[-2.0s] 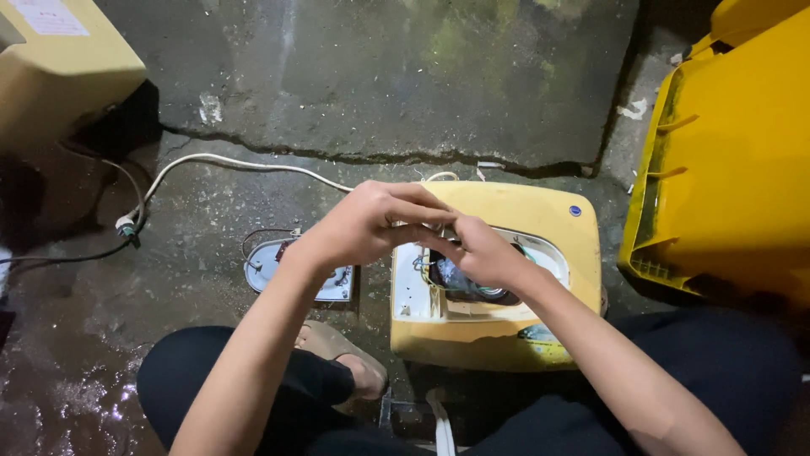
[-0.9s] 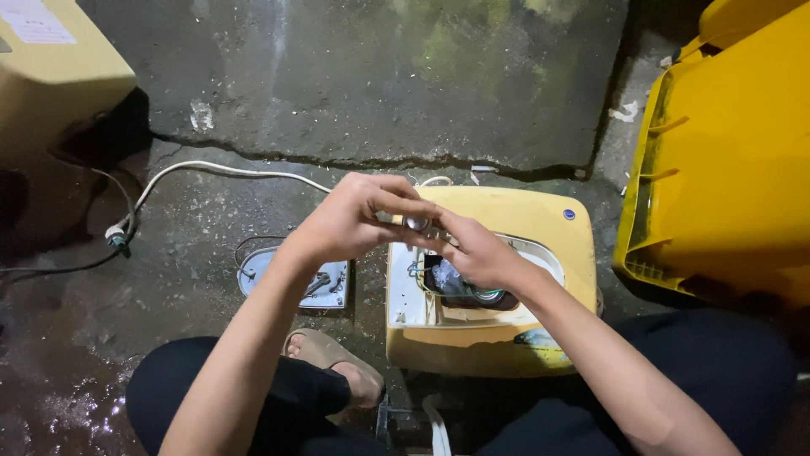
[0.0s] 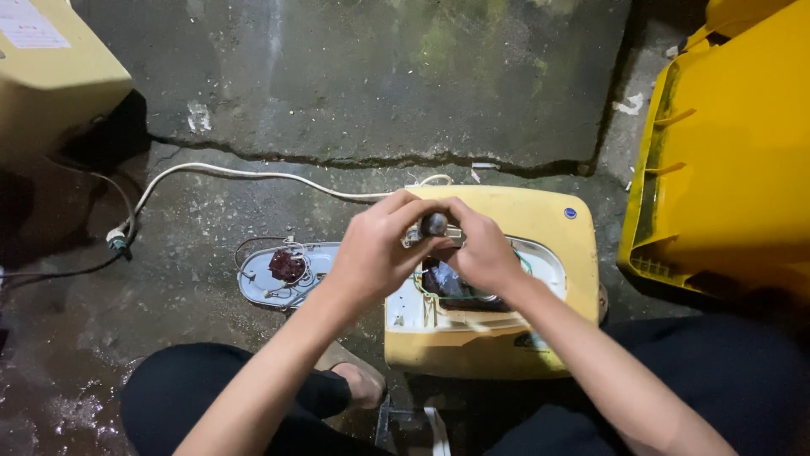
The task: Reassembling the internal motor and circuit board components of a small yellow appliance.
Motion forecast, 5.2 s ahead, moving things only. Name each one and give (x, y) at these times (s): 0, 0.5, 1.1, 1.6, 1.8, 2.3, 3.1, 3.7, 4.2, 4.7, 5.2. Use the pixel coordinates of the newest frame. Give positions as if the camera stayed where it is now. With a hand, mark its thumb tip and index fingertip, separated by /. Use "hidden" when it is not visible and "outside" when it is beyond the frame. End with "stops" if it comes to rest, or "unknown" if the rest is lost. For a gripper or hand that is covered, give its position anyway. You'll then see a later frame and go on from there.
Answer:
gray-handled screwdriver with metal cap: (434, 227) (419, 234) (428, 235) (433, 232) (429, 229) (425, 226) (408, 224) (420, 217) (415, 221) (416, 220) (420, 217)
left hand: (441, 241)/(441, 208) (420, 258)/(438, 217) (438, 256)/(452, 221) (447, 254)/(455, 221) (440, 246)/(448, 216) (436, 241)/(444, 214) (417, 242)/(436, 209) (435, 233)/(444, 212) (434, 232)/(444, 218) stops
right hand: (421, 247)/(428, 215) (415, 250)/(419, 238) (415, 249)/(435, 242) (426, 242)/(437, 254) (422, 235)/(432, 258) (421, 245)/(427, 249) (410, 236)/(405, 221) (426, 240)/(424, 228) (422, 242)/(416, 225) (423, 230)/(420, 216) (420, 236)/(421, 230)

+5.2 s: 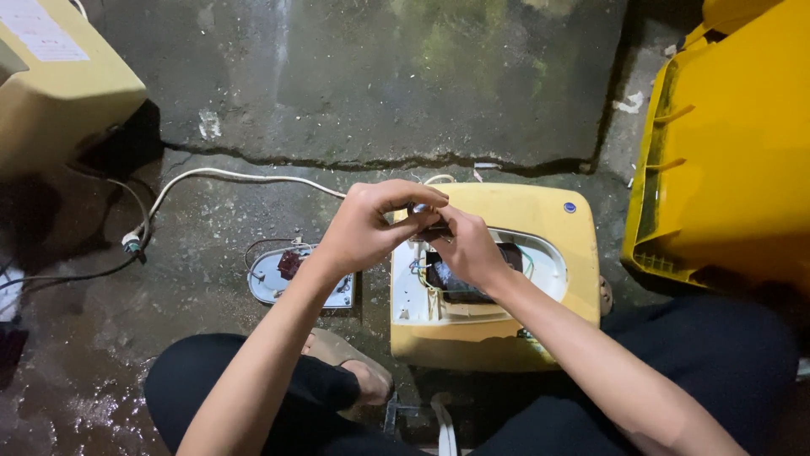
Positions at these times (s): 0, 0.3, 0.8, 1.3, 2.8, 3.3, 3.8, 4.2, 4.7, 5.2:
gray-handled screwdriver with metal cap: (421, 212) (421, 211) (415, 227) (427, 210) (448, 210) (435, 217) (442, 214) (422, 198) stops
left hand: (432, 219)/(444, 205) (436, 220)/(443, 208) (431, 235)/(438, 224) (437, 219)/(441, 200) (343, 327)/(344, 338) (120, 254)/(148, 265) (295, 220)/(293, 205) (420, 224)/(411, 179) (431, 212)/(419, 184) (431, 215)/(419, 188)
right hand: (423, 231)/(423, 225) (428, 230)/(428, 233) (431, 249)/(432, 242) (428, 227)/(424, 224) (434, 235)/(433, 215) (425, 242)/(420, 221) (430, 237)/(424, 215) (421, 223)/(422, 204) (418, 212)/(427, 214) (416, 220)/(426, 219)

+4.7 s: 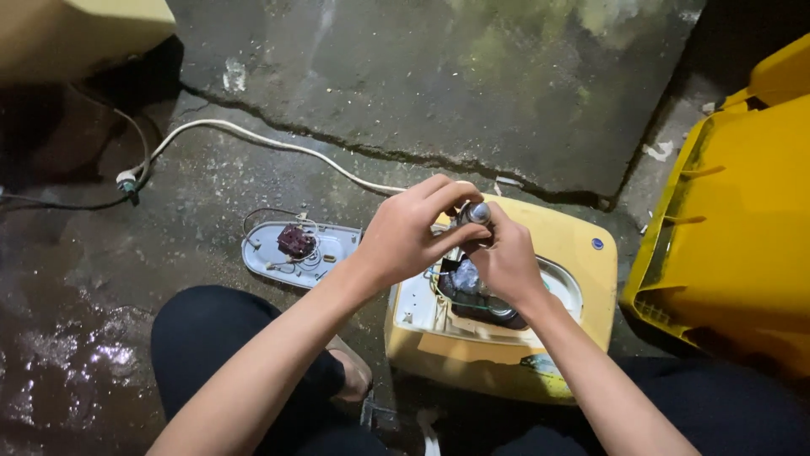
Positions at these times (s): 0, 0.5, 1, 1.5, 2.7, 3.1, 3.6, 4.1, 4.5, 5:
gray-handled screwdriver with metal cap: (475, 215) (472, 218) (466, 232) (478, 226) (467, 226) (464, 222) (463, 221) (458, 224) (471, 221) (472, 224)
left hand: (484, 231)/(479, 199) (483, 233)/(477, 202) (490, 229)/(485, 213) (483, 223)/(492, 204) (480, 239)/(488, 212) (475, 235)/(480, 210) (478, 232)/(474, 200) (470, 242)/(483, 212) (489, 242)/(495, 212) (487, 242)/(495, 215)
right hand: (459, 225)/(467, 229) (456, 233)/(466, 234) (449, 238)/(465, 229) (465, 244)/(466, 237) (466, 251)/(458, 237) (458, 247)/(452, 230) (449, 241)/(453, 232) (442, 246)/(453, 244) (456, 247)/(468, 245) (455, 244)/(469, 252)

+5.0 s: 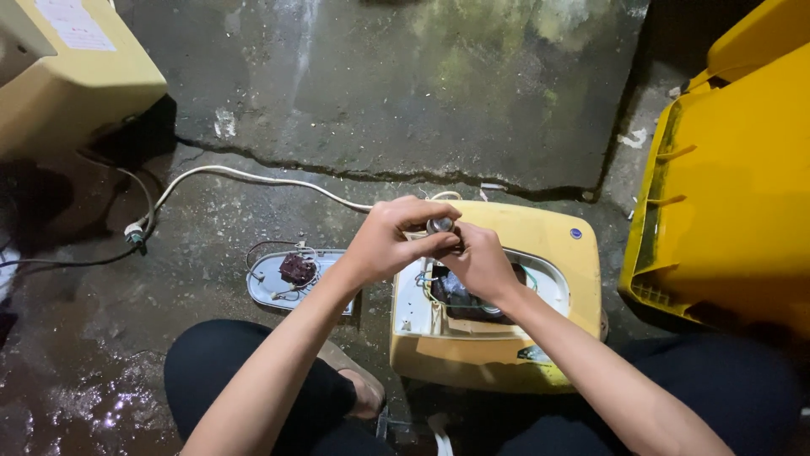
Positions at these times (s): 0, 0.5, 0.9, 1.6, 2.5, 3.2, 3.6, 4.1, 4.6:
gray-handled screwdriver with metal cap: (440, 227) (443, 228) (444, 227) (444, 231) (445, 236) (618, 210) (581, 277) (535, 293) (523, 275)
thin green wire: hidden hidden hidden hidden hidden (502, 300) (495, 333) (490, 333) (506, 331)
left hand: (453, 241)/(456, 215) (455, 242)/(459, 214) (455, 240)/(461, 214) (465, 243)/(452, 214) (451, 256)/(467, 224) (439, 289)/(444, 271) (420, 327)/(433, 313) (416, 317)/(421, 312) (451, 311)/(459, 287)
right hand: (431, 247)/(445, 254) (438, 239)/(449, 249) (436, 241)/(445, 252) (438, 248)/(438, 256) (428, 239)/(446, 265) (569, 226)/(587, 209) (549, 293)/(557, 291) (520, 315)/(525, 310) (510, 298)/(514, 287)

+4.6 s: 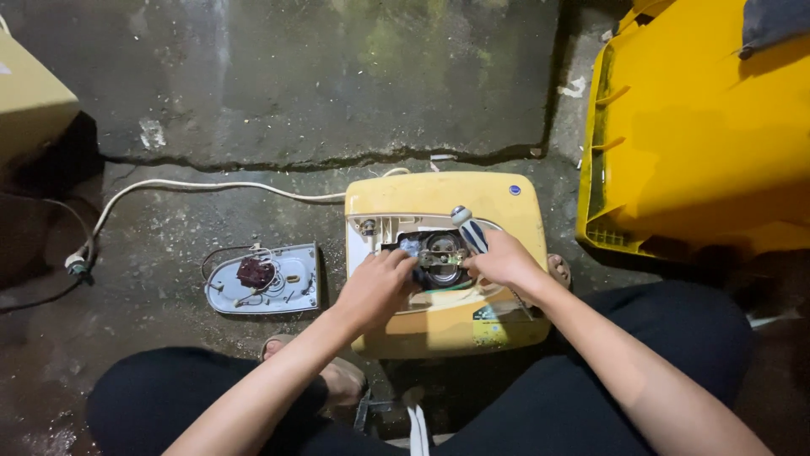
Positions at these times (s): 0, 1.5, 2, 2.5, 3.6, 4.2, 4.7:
gray-handled screwdriver with metal cap: (476, 241) (494, 219) (479, 224) (481, 254) (471, 245) (518, 226) (488, 261)
left hand: (411, 287)/(415, 262) (435, 290)/(424, 251) (437, 295)/(426, 244) (461, 306)/(447, 314) (524, 293)/(553, 267) (423, 295)/(422, 282) (410, 307)/(414, 299)
right hand: (465, 265)/(470, 254) (468, 237)/(475, 235) (449, 240)/(462, 220) (445, 263)/(456, 257) (439, 264)/(451, 254) (490, 216)/(501, 227) (477, 279)/(483, 277)

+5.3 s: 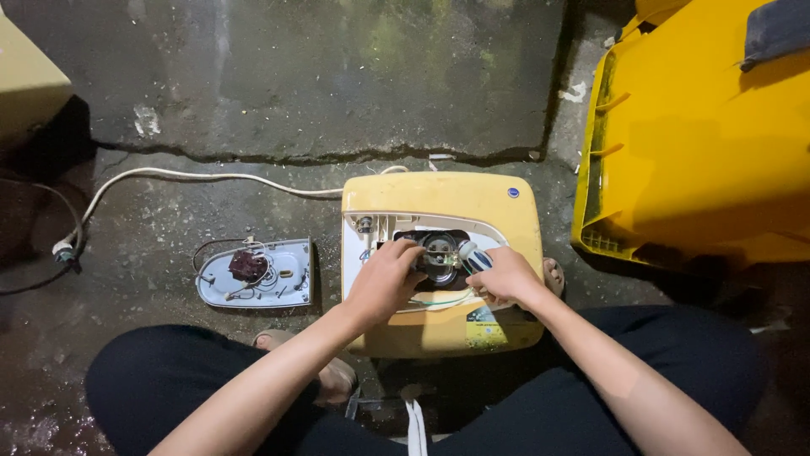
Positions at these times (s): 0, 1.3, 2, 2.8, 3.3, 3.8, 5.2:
gray-handled screwdriver with metal cap: (477, 262) (475, 262) (479, 262) (480, 263) (479, 254) (475, 251) (493, 230)
left hand: (422, 278)/(421, 253) (425, 270)/(417, 247) (334, 244)/(333, 237) (360, 315)/(345, 306) (357, 342)/(347, 313) (323, 297)/(319, 288) (259, 277)/(265, 251)
right hand: (472, 282)/(479, 283) (472, 284)/(473, 284) (475, 287)/(475, 280) (476, 282)/(481, 269) (465, 269)/(473, 257) (462, 267)/(470, 246) (469, 231)/(472, 240)

